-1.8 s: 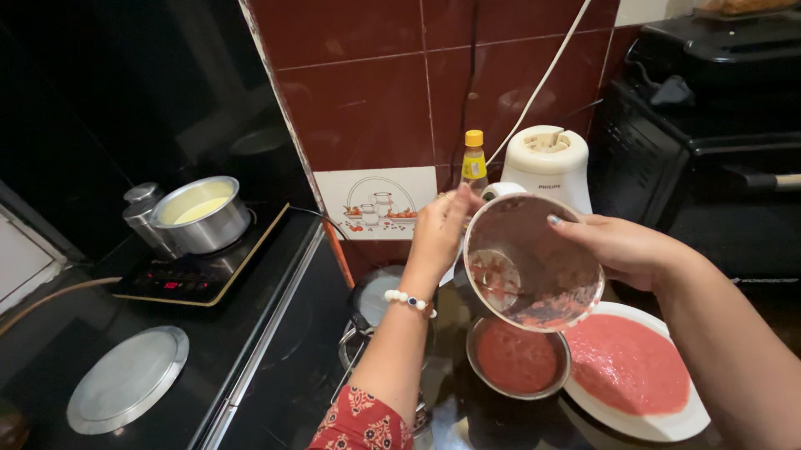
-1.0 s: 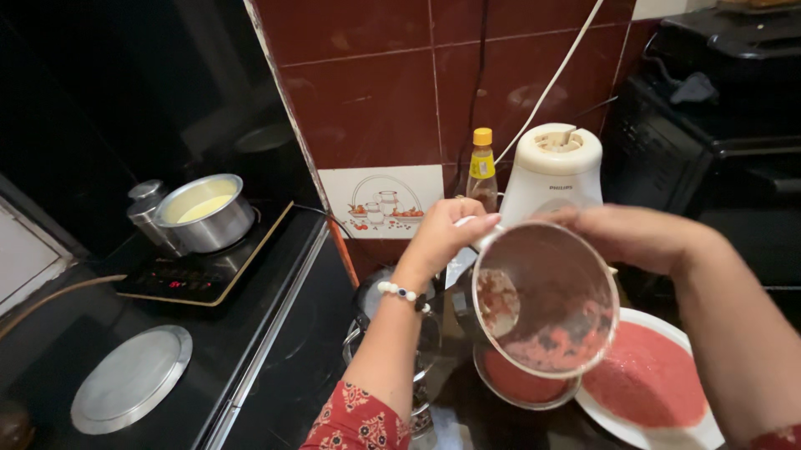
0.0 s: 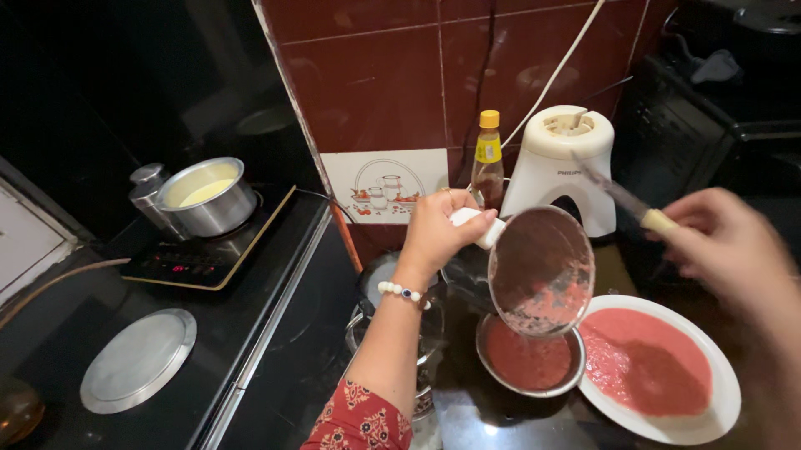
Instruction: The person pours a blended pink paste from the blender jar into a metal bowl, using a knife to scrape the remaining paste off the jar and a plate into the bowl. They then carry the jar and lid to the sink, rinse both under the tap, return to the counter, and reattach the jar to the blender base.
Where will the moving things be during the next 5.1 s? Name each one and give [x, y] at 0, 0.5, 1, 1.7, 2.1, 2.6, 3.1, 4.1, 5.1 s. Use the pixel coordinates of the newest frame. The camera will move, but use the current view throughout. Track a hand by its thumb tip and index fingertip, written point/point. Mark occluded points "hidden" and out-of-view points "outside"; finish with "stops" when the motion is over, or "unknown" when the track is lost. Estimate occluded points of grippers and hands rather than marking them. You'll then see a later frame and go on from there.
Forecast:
steel blender jar with white handle: [526, 269] [538, 264] [537, 262] [535, 252] [543, 257] [549, 257] [558, 256] [547, 245] [558, 235]
knife with cream handle: [638, 210] [612, 249] [597, 257] [587, 294] [595, 297] [609, 299] [608, 264] [596, 244] [599, 296]
left hand: [493, 215]/[473, 220] [520, 228]/[494, 218] [509, 225]/[488, 215] [512, 221]/[487, 210] [542, 242]/[517, 216] [555, 252]/[530, 224] [547, 241]/[518, 217] [511, 213]/[485, 209] [548, 233]/[515, 215]
right hand: [671, 237]/[682, 226] [646, 263]/[637, 253] [627, 279]/[618, 253] [610, 300]/[594, 287] [621, 302]/[608, 293] [631, 300]/[622, 298] [645, 276]/[619, 256] [630, 263]/[592, 237] [629, 307]/[615, 296]

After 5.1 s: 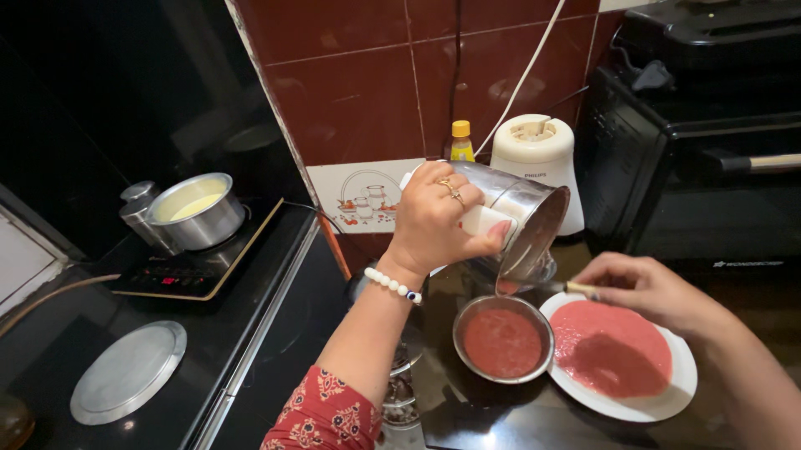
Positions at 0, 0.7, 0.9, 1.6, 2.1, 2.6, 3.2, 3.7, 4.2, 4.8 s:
steel blender jar with white handle: [511, 225] [497, 239] [492, 240] [511, 228] [511, 239] [505, 221] [507, 210] [514, 204] [509, 197] [509, 195]
knife with cream handle: [563, 286] [585, 243] [570, 291] [561, 195] [543, 210] [561, 238] [558, 252] [550, 251] [553, 261] [556, 253]
left hand: [502, 224]/[472, 208] [492, 218]/[468, 200] [482, 219]/[459, 204] [435, 211]/[435, 221] [461, 217]/[459, 221] [456, 218]/[456, 216] [457, 220]/[455, 220] [465, 213]/[463, 213] [462, 212]/[456, 216] [468, 211]/[463, 215]
right hand: [590, 294]/[578, 285] [616, 260]/[607, 248] [590, 290]/[588, 289] [568, 229]/[570, 229] [557, 210]/[563, 205] [603, 261]/[601, 240] [590, 276]/[581, 257] [587, 273]/[579, 256] [590, 281]/[579, 267] [589, 271]/[581, 253]

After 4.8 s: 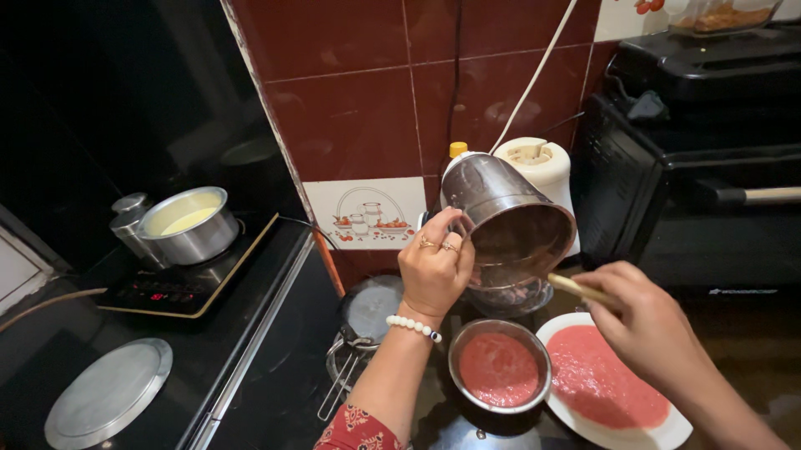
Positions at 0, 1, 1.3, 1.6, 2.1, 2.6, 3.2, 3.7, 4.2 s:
knife with cream handle: [553, 279] [588, 256] [569, 244] [546, 270] [553, 275] [571, 287] [567, 280] [575, 296] [576, 283]
right hand: [586, 299]/[579, 280] [618, 295]/[614, 269] [604, 271]/[593, 247] [582, 287]/[569, 266] [598, 294]/[583, 273] [615, 303]/[598, 283] [617, 302]/[599, 285] [619, 309]/[598, 296] [627, 303]/[607, 285]

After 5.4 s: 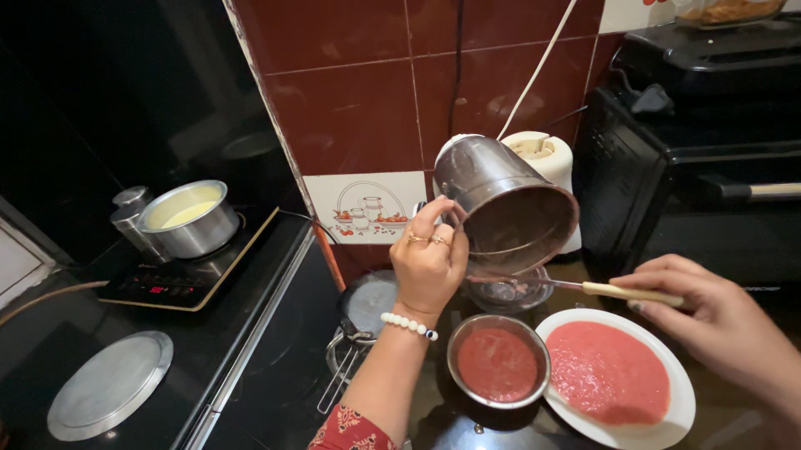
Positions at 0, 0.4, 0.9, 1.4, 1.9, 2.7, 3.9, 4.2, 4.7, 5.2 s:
steel blender jar with white handle: [506, 206] [506, 202] [498, 202] [499, 210] [465, 205] [423, 245] [465, 249] stops
knife with cream handle: [582, 288] [586, 272] [588, 283] [585, 299] [603, 302] [582, 282] [521, 239] [512, 252] [544, 258] [544, 258]
clear plastic blender lid: [509, 290] [509, 290] [509, 290] [509, 290] [509, 290] [509, 290] [519, 274] [514, 270] [542, 271] [542, 271]
left hand: [458, 225]/[452, 237] [457, 223]/[455, 222] [450, 216]/[449, 213] [453, 220]/[451, 221] [415, 207]/[418, 224] [375, 235]/[377, 250] [419, 220]/[418, 246] [473, 253]/[461, 242] [514, 308]/[510, 312] [465, 326]/[459, 321]
right hand: [631, 300]/[617, 284] [637, 299]/[619, 278] [637, 296]/[618, 282] [635, 298]/[614, 284] [662, 309]/[640, 290] [558, 297]/[565, 293] [571, 278]/[575, 263] [566, 286]/[571, 270] [635, 293]/[645, 281] [676, 372]/[679, 373]

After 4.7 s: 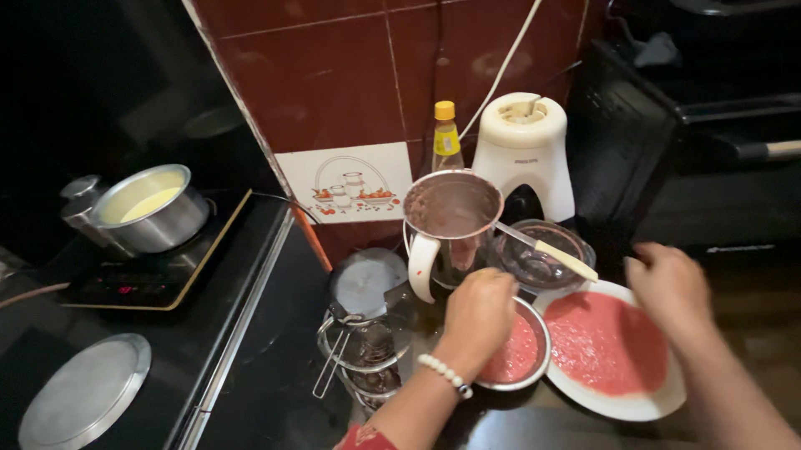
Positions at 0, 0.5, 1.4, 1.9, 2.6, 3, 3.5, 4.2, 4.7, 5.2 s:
knife with cream handle: [543, 247] [543, 247] [543, 247] [543, 247] [543, 247] [543, 247] [543, 247] [543, 247] [630, 242] [735, 236]
white plate: [608, 349] [609, 350] [722, 358] [664, 317] [653, 296] [647, 291] [634, 287] [589, 291] [597, 292] [600, 290]
round metal bowl: [513, 346] [499, 341] [546, 358] [573, 377] stops
left hand: [512, 288]/[508, 292] [460, 306]/[453, 301] [499, 327]/[505, 320] [537, 291]/[546, 283] [525, 288]/[541, 280] [524, 275]/[536, 261] [522, 268]/[531, 260] [500, 286]/[506, 274] [500, 290]/[507, 276] [505, 287]/[513, 273]
right hand: [631, 260]/[641, 247] [668, 333]/[670, 334] outside/[796, 340] [734, 278]/[722, 272] [714, 241]/[701, 239] [703, 229]/[693, 224] [671, 220]/[667, 212] [635, 256]/[633, 239] [607, 259]/[584, 260] [712, 271]/[691, 260]

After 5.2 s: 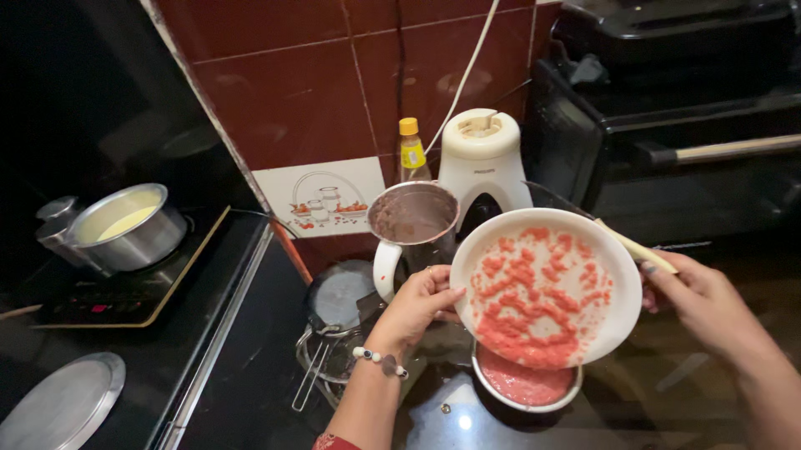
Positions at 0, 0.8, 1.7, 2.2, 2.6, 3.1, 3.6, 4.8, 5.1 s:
knife with cream handle: [601, 225] [661, 270] [647, 316] [657, 306] [675, 298] [633, 320] [616, 282] [660, 319] [669, 311]
white plate: [546, 288] [544, 280] [552, 281] [547, 276] [549, 281] [552, 269] [553, 267] [524, 236] [526, 232]
left hand: [462, 289]/[471, 276] [469, 278]/[477, 268] [471, 272]/[478, 262] [466, 272]/[474, 262] [469, 273]/[477, 263] [469, 268]/[478, 258] [472, 267]/[482, 255] [445, 253]/[453, 239] [445, 251]/[454, 238]
right hand: [650, 267]/[633, 258] [687, 265]/[655, 257] [659, 316]/[635, 285] [663, 294]/[649, 269] [681, 280]/[671, 252] [664, 304]/[649, 285] [640, 281]/[621, 259] [688, 307]/[670, 282] [708, 305]/[689, 278]

